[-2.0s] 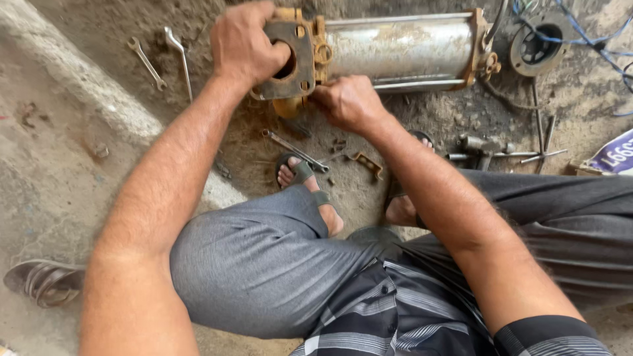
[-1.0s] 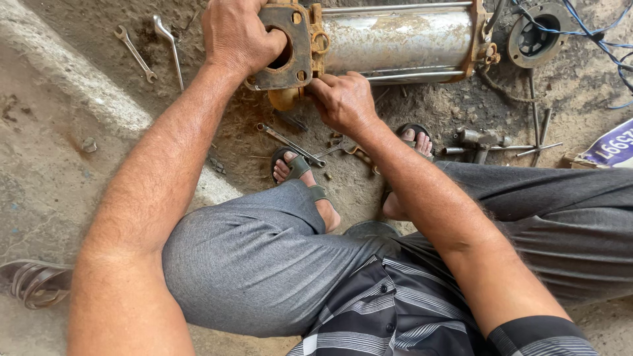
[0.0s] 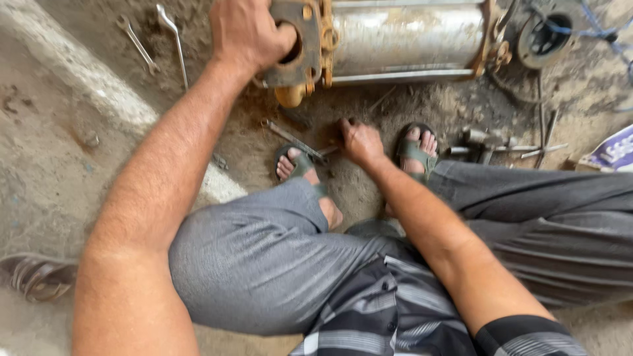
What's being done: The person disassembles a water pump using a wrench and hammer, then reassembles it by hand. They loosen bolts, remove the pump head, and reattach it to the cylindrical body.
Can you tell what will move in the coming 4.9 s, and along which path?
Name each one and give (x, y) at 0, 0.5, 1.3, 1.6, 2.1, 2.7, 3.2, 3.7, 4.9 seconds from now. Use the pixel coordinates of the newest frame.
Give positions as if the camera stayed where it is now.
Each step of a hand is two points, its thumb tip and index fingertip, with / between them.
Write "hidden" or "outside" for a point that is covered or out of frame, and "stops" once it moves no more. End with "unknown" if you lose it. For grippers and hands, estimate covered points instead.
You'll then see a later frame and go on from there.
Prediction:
yellow and steel water pump: (376, 42) (371, 43) (376, 63) (379, 62) (376, 62) stops
left hand: (280, 24)/(277, 7) (282, 28)/(282, 11) (291, 89)/(291, 65) (290, 89)/(288, 63) (285, 87)/(285, 63) (272, 57)/(263, 79) (274, 59)/(265, 83) stops
right hand: (333, 135)/(342, 122) (340, 135)/(340, 133) (322, 51)/(318, 38) (319, 50)/(320, 33) (315, 48)/(317, 35) stops

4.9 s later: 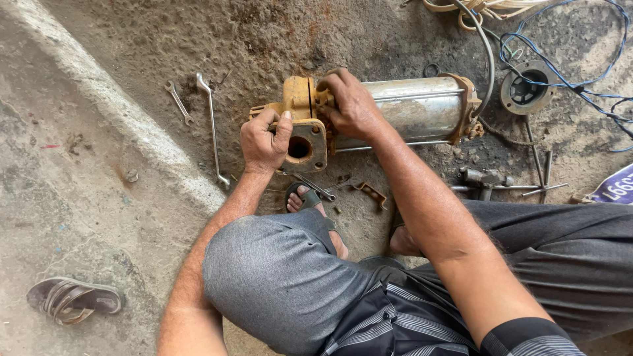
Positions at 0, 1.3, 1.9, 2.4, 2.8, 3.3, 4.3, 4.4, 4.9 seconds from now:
yellow and steel water pump: (370, 116) (370, 115) (370, 115) (368, 116) (370, 116) (371, 120) (363, 121) (363, 122) (364, 133)
left hand: (288, 114)/(280, 131) (290, 114)/(281, 131) (291, 114)/(281, 130) (290, 111)/(281, 128) (291, 116)/(282, 131) (290, 112)/(281, 130) (295, 158)/(282, 153) (296, 166)/(281, 161) (299, 186)/(285, 184)
right hand: (320, 107)/(322, 92) (320, 106)/(323, 95) (320, 100)/(324, 95) (317, 99)/(323, 96) (318, 103)/(325, 95) (324, 93)/(328, 92) (347, 189)/(347, 187) (359, 186)/(351, 184) (330, 99)/(325, 95)

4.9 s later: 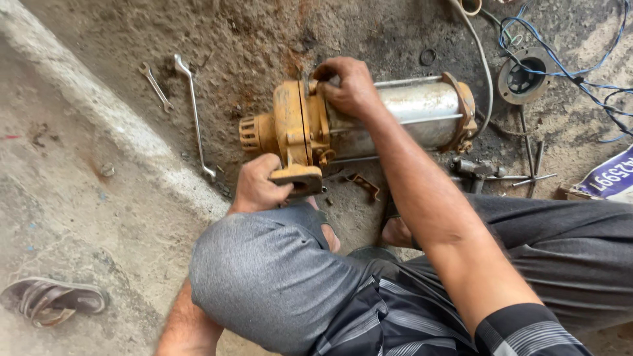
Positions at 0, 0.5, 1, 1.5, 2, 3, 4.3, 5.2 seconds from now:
right hand: (321, 85)/(316, 80) (310, 87)/(306, 80) (306, 86)/(306, 79) (308, 82)/(306, 80) (307, 82)/(307, 82) (303, 70)/(308, 72) (308, 71)/(306, 61) (308, 73)/(305, 66)

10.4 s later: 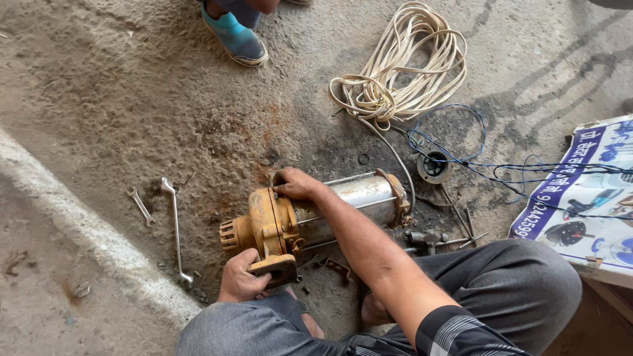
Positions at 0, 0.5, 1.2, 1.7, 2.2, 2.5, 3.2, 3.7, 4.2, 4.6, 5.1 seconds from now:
steel ring wrench: hidden hidden hidden hidden (304, 290) (308, 271) (317, 220) (326, 175) (296, 190) (294, 189) (289, 174)
left hand: (268, 273)/(258, 270) (266, 275)/(258, 268) (260, 279)/(248, 275) (262, 278)/(251, 270) (265, 275)/(251, 270) (268, 279)/(256, 276) (268, 268)/(256, 264) (266, 260)/(259, 253) (269, 265)/(258, 258) (269, 269)/(258, 262) (269, 270)/(260, 264)
right hand: (266, 187)/(270, 184) (266, 192)/(268, 187) (265, 190)/(267, 190) (274, 168)/(279, 161) (315, 291)/(314, 283) (295, 266)/(296, 260) (312, 281)/(321, 285) (342, 209)/(337, 197) (306, 206)/(307, 202) (305, 204)/(305, 202) (284, 173)/(286, 177)

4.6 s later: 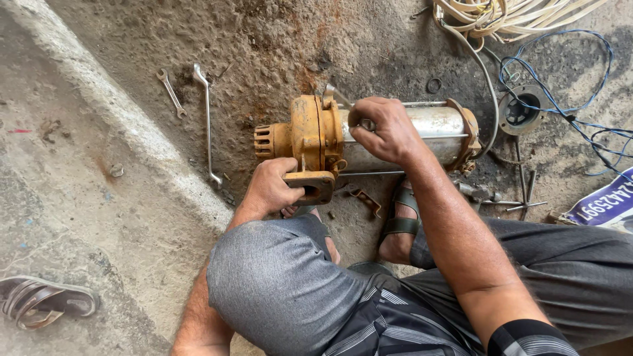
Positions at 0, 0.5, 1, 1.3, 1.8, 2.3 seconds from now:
steel ring wrench: (348, 106) (346, 85) (357, 37) (350, 79) (340, 93) (328, 72)
left hand: (301, 189)/(291, 180) (301, 191)/(293, 183) (302, 189)/(293, 179) (301, 191)/(292, 183) (303, 192)/(292, 180) (304, 203)/(297, 193)
right hand: (358, 127)/(357, 125) (340, 82)/(340, 88) (341, 39)/(352, 47) (336, 78)/(340, 84) (332, 83)/(336, 90) (323, 64)/(327, 75)

